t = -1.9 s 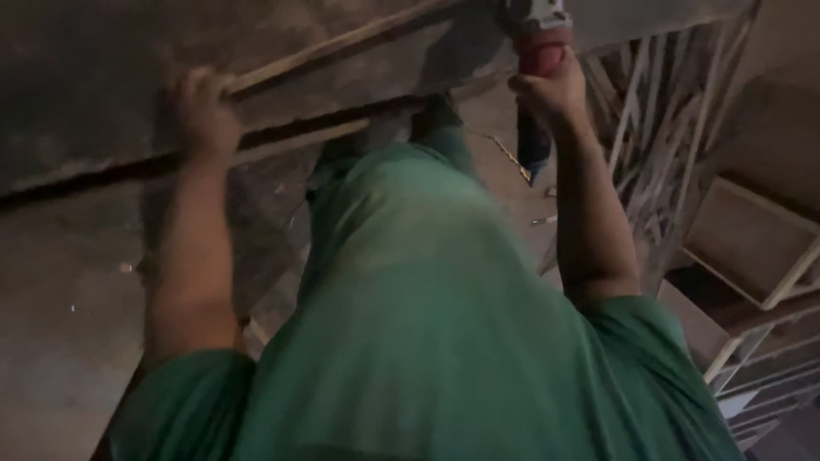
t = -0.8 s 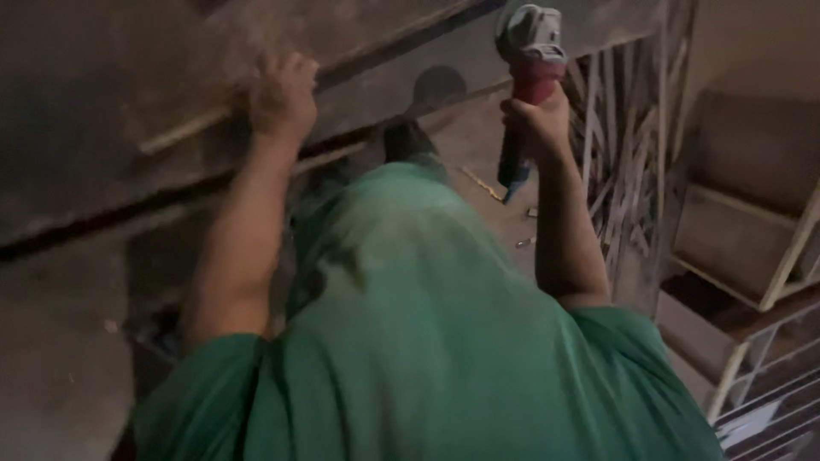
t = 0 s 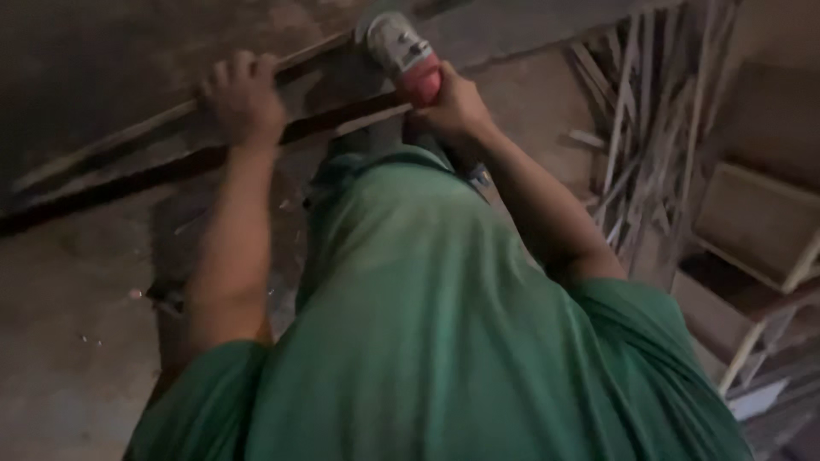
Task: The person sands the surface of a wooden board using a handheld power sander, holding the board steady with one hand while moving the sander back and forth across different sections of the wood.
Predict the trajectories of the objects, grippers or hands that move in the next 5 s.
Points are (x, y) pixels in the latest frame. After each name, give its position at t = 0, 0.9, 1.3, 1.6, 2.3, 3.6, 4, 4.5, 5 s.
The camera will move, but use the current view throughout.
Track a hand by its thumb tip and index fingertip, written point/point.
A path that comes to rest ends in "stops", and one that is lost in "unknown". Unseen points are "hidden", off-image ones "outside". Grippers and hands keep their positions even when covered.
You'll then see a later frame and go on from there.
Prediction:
red and black power sander: (420, 85) (547, 41) (597, 24) (464, 56) (600, 2) (581, 112) (573, 105) (601, 86) (589, 79)
thin dark wooden strip: (314, 54) (366, 35) (333, 36) (337, 20) (394, 6) outside outside outside outside
left hand: (261, 85)/(268, 67) (236, 110)/(245, 92) (128, 122)/(129, 107) (270, 74)/(265, 45) (288, 52)/(299, 36) (209, 71)/(199, 58) (310, 28)/(307, 9) (149, 78)/(138, 85) (309, 34)/(302, 13)

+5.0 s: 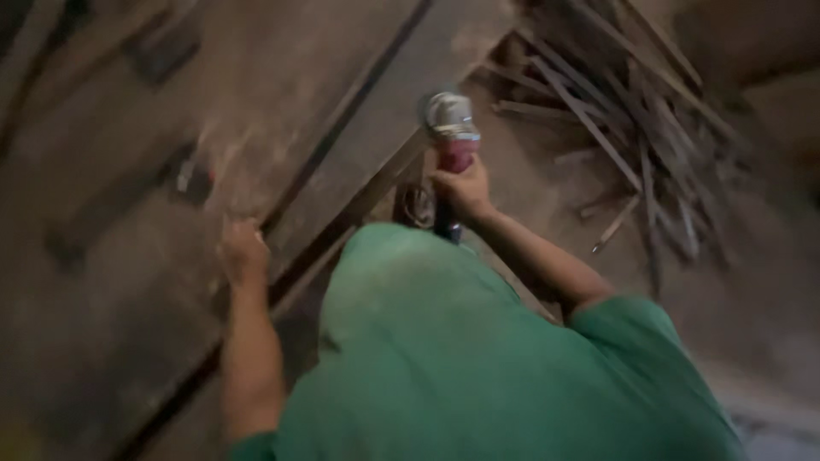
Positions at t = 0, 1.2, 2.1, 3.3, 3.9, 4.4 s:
red and black power sander: (452, 159) (297, 240) (372, 157) (402, 182) (308, 234) (349, 174)
thin dark wooden strip: (307, 154) (270, 194) (286, 194) (281, 171) (238, 248) (261, 223)
left hand: (255, 234)/(247, 223) (210, 262)/(219, 257) (209, 283)/(215, 280) (193, 272)/(196, 263) (220, 280)/(208, 273) (213, 292)/(209, 279)
right hand: (433, 173)/(449, 155) (304, 266)/(297, 227) (365, 177)/(367, 145) (392, 202)/(398, 177) (319, 254)/(307, 212) (345, 200)/(351, 164)

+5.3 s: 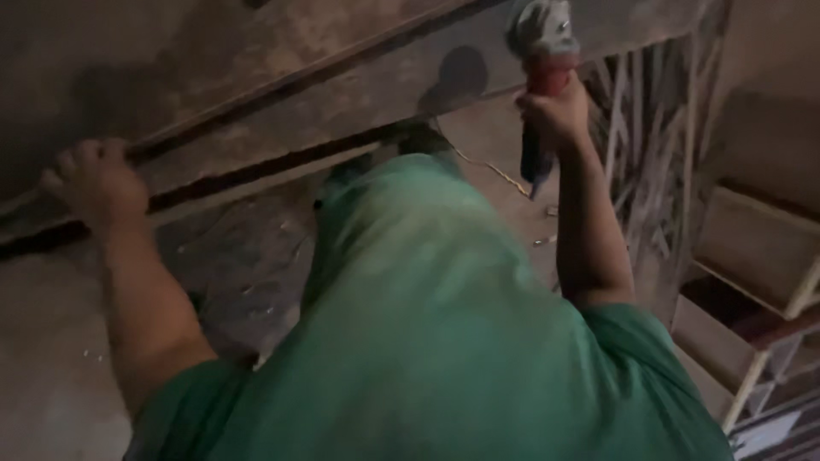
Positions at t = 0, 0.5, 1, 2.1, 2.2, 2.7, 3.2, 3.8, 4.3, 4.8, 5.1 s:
red and black power sander: (546, 85) (372, 104) (514, 58) (642, 169) (636, 174) (631, 191) (638, 231) (665, 199) (643, 140) (627, 150) (611, 173)
thin dark wooden strip: (282, 85) (291, 78) (333, 56) outside outside outside outside outside (389, 45) hidden hidden
left hand: (118, 161)/(119, 151) (255, 91)/(252, 76) (246, 98)/(253, 79) (202, 118)/(179, 99) (199, 118)/(175, 121) outside (767, 16)/(771, 3) (427, 37)/(431, 12) (368, 30)/(364, 10) outside outside
right hand: (520, 101)/(540, 74) (377, 138)/(390, 97) (496, 82)/(523, 48) (626, 161)/(618, 162) (619, 162)/(609, 163) (625, 190)/(627, 176) (632, 230)/(633, 215) (655, 201)/(653, 185) (621, 146)/(608, 141) (609, 142)/(595, 167) (599, 162)/(590, 159)

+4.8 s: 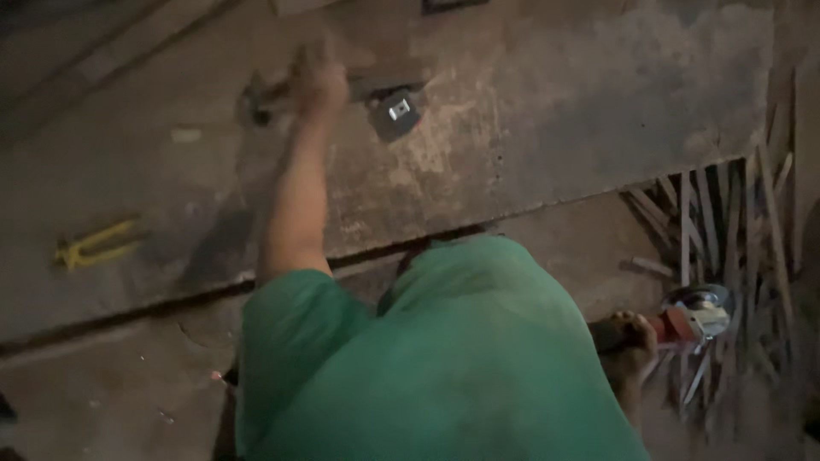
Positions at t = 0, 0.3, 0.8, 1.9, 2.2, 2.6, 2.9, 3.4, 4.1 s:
red and black power sander: (656, 330) (644, 352) (662, 319) (652, 309) (654, 324) (648, 351) (662, 342) (653, 273) (637, 261)
long light wooden board: hidden outside outside (463, 113) (509, 142) (555, 125) (550, 114) (511, 143) (519, 172)
left hand: (340, 67)/(328, 35) outside (279, 41)/(245, 9) (399, 194)/(405, 192) (469, 184)/(472, 185) (484, 142)/(483, 128) (450, 165)/(445, 130) (375, 253)/(367, 240) (326, 218)/(313, 194)
right hand: (637, 319)/(624, 340) (632, 337)/(622, 333) (639, 314)/(630, 313) (631, 301)/(623, 294) (634, 312)/(625, 306) (640, 333)/(627, 338) (646, 338)/(637, 329) (630, 281)/(636, 300) (609, 270)/(617, 278)

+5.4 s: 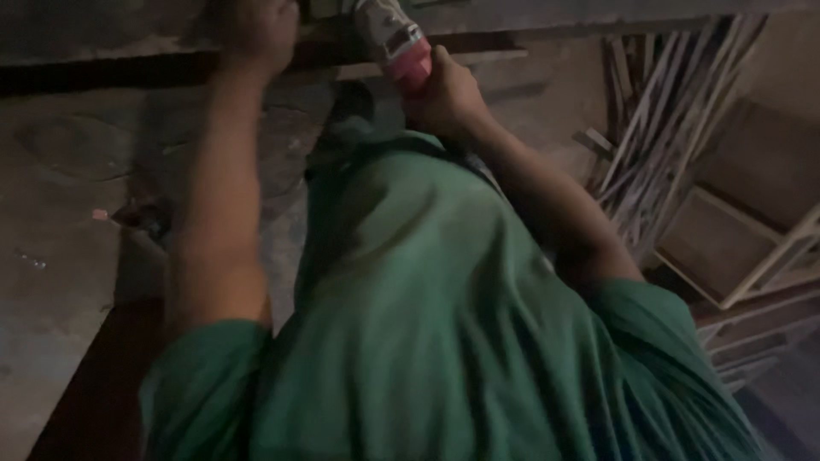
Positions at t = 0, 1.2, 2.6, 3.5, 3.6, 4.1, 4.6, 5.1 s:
red and black power sander: (410, 67) (444, 54) (462, 61) (640, 70) (658, 80) (580, 60) (593, 62) (668, 91)
long light wooden board: (448, 3) (351, 8) outside (499, 1) (494, 0) outside (555, 3) outside
left hand: outside/(277, 16) (275, 0)/(269, 18) (282, 16)/outside (191, 53)/(179, 29) (183, 53)/(166, 30) (383, 9)/outside (413, 20)/outside (398, 16)/outside
right hand: (409, 100)/(430, 62) (434, 90)/(451, 34) (450, 90)/(471, 53) (618, 70)/(654, 44) (639, 62)/(672, 39) (553, 86)/(585, 47) (570, 85)/(605, 53) (670, 53)/(693, 38)

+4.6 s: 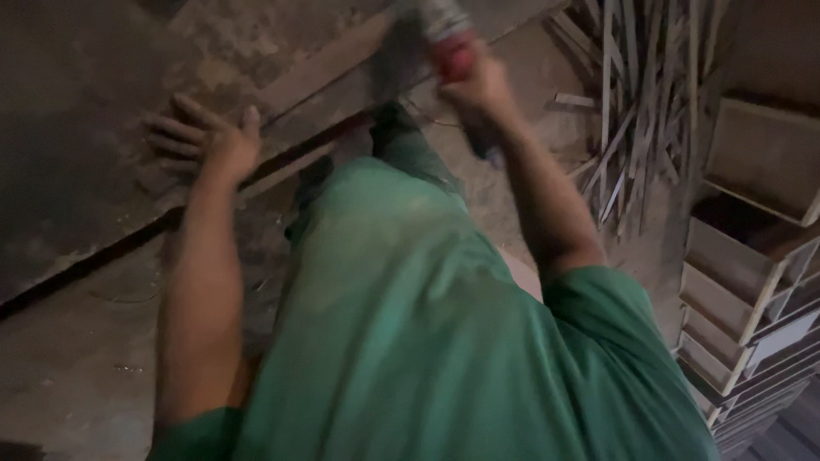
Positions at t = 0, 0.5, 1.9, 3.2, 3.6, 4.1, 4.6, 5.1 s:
red and black power sander: (457, 61) (552, 52) (548, 27) (374, 90) (514, 29) (379, 60) (338, 74) (528, 8)
long light wooden board: (352, 54) (363, 42) (362, 15) (250, 65) (264, 66) (237, 68) (244, 69) (259, 56)
left hand: (255, 111)/(169, 96) (245, 111)/(162, 100) (273, 116)/(231, 80) (108, 155)/(38, 150) (101, 174)/(32, 169) (125, 148)/(60, 136) (137, 141)/(68, 129) (103, 152)/(33, 143)
right hand: (445, 92)/(467, 47) (535, 17)/outside outside (363, 114)/(380, 71) (496, 23)/(509, 4) (378, 91)/(382, 64) (338, 108)/(350, 61) outside

